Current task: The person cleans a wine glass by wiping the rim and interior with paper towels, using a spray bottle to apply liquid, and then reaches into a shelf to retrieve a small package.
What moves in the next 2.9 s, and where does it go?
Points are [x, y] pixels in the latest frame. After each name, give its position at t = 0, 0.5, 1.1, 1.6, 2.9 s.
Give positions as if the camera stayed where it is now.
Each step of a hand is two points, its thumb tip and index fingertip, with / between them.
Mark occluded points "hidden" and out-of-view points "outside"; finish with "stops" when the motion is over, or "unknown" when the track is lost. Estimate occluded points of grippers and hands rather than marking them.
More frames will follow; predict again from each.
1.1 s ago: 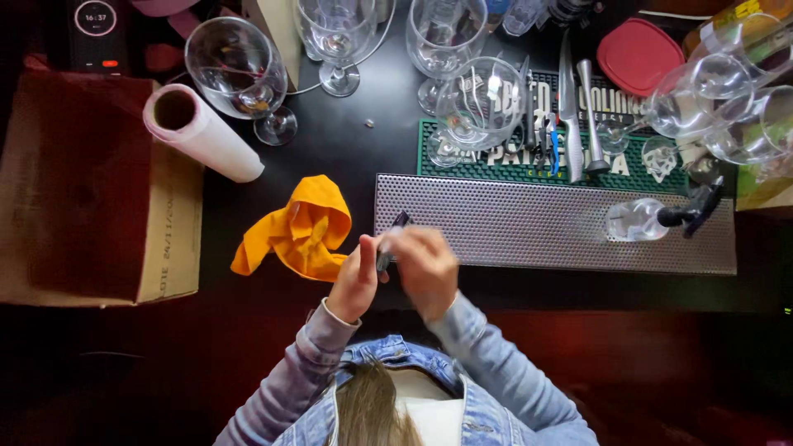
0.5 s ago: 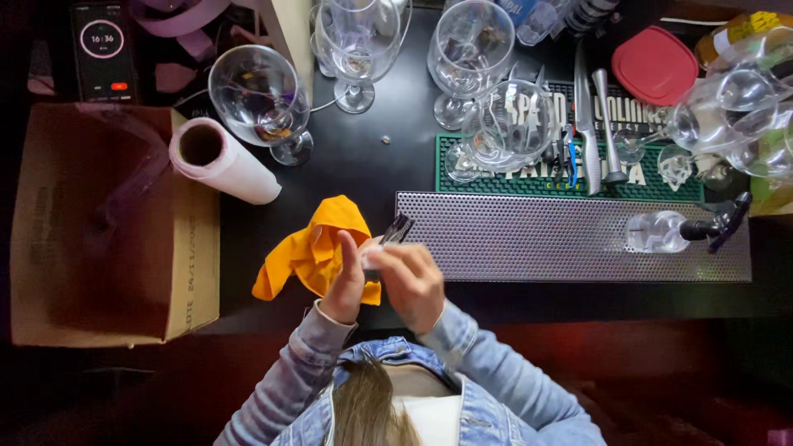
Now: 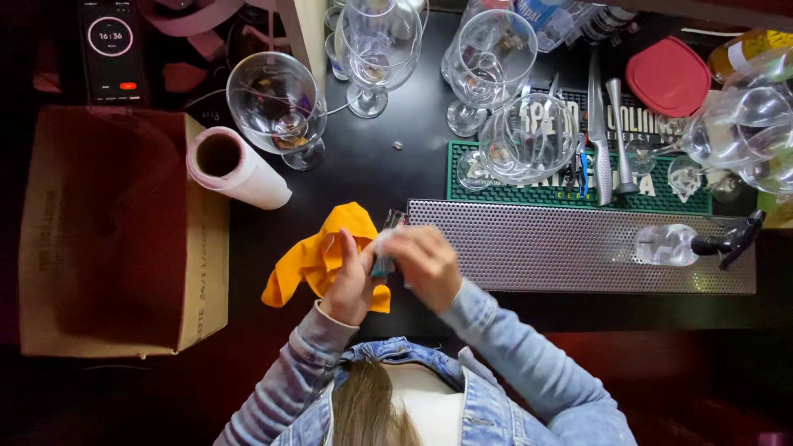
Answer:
small black and teal rectangular item: [385, 245] [367, 237] [380, 242] [380, 267] [160, 291]
crumpled white paper towel: [384, 243] [372, 241] [416, 245] [381, 236] [369, 243]
left hand: [337, 227]/[397, 228] [325, 223]/[380, 219] [370, 247]/[384, 237] [373, 262]/[384, 248] [188, 310]/[160, 299]
right hand: [388, 250]/[377, 247] [373, 240]/[363, 238] [424, 236]/[427, 230] [392, 240]/[374, 236] [377, 235]/[363, 227]

